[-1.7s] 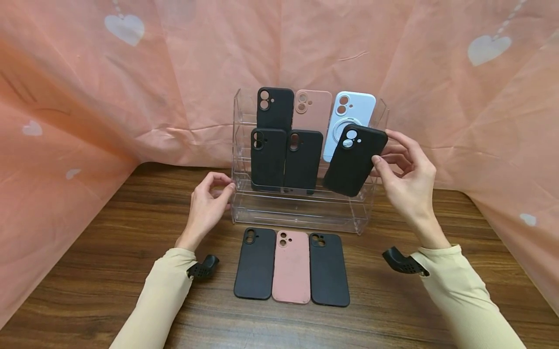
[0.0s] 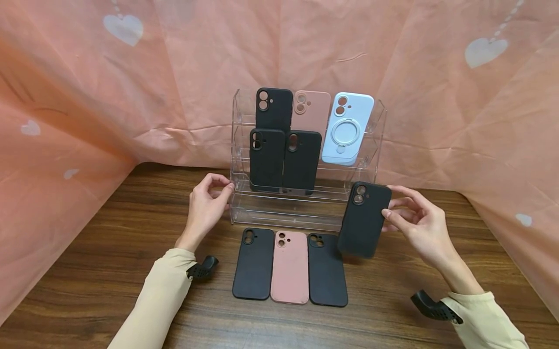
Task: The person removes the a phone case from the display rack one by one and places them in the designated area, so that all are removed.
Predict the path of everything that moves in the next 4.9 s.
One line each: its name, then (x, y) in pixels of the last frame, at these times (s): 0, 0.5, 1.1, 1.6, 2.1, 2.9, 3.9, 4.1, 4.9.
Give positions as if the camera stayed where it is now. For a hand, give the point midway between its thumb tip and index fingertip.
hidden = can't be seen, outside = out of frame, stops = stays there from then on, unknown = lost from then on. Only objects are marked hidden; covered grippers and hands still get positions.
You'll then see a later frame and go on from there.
black phone case: (364, 220) (364, 236) (368, 254) (369, 260) (369, 267) (364, 272) stops
right hand: (390, 200) (388, 214) (388, 229) (388, 234) (384, 240) (378, 249) (386, 242) (386, 235) (386, 203)

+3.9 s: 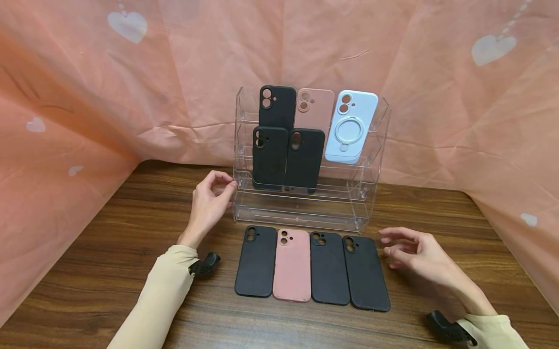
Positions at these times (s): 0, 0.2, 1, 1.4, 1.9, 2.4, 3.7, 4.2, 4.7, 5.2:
right hand: (389, 241) (389, 234) (389, 202) (383, 187) (367, 176) (354, 167) (332, 160) (328, 158) (325, 154) (327, 152)

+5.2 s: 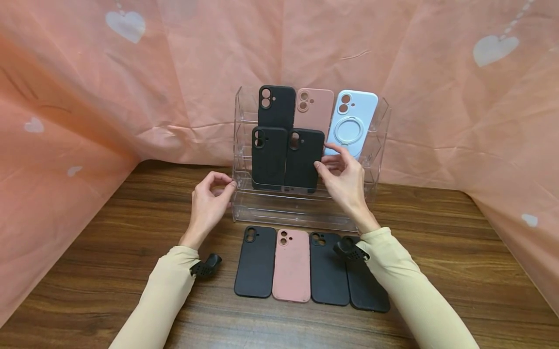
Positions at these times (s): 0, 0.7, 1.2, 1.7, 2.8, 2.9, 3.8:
black phone case: (304, 160) (312, 155) (318, 162) (325, 168) (360, 184) (365, 185) (398, 203)
right hand: (326, 152) (334, 147) (342, 154) (350, 160) (387, 175) (392, 176) (425, 193)

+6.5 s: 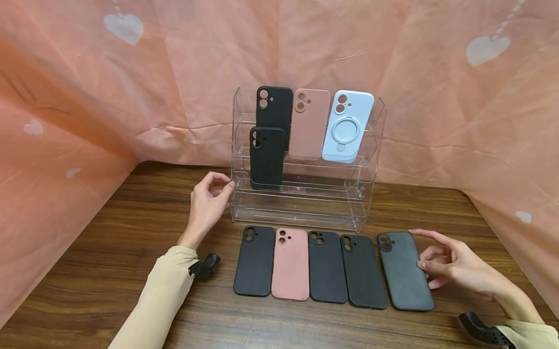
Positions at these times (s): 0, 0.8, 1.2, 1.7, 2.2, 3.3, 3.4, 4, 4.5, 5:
black phone case: (405, 270) (402, 273) (400, 274) (405, 259) stops
right hand: (419, 249) (414, 252) (414, 257) (421, 239) (414, 210) (370, 178) (366, 176) (346, 169) (331, 166) (312, 161)

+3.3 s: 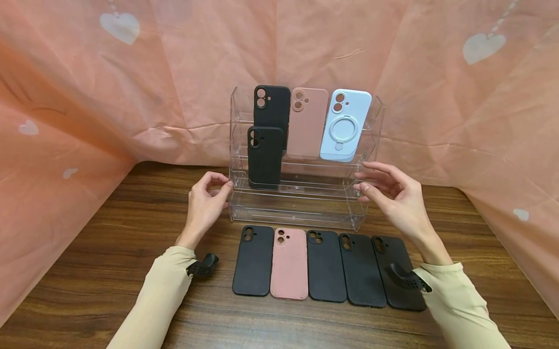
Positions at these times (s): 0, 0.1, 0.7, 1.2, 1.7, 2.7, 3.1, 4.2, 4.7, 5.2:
black phone case: (265, 157) (265, 157) (265, 157) (265, 157) (265, 157) (265, 157) (265, 157) (262, 158) (266, 153) (275, 150)
right hand: (368, 176) (364, 175) (344, 168) (329, 165) (310, 160) (290, 160) (287, 155) (283, 150) (288, 147) (299, 142)

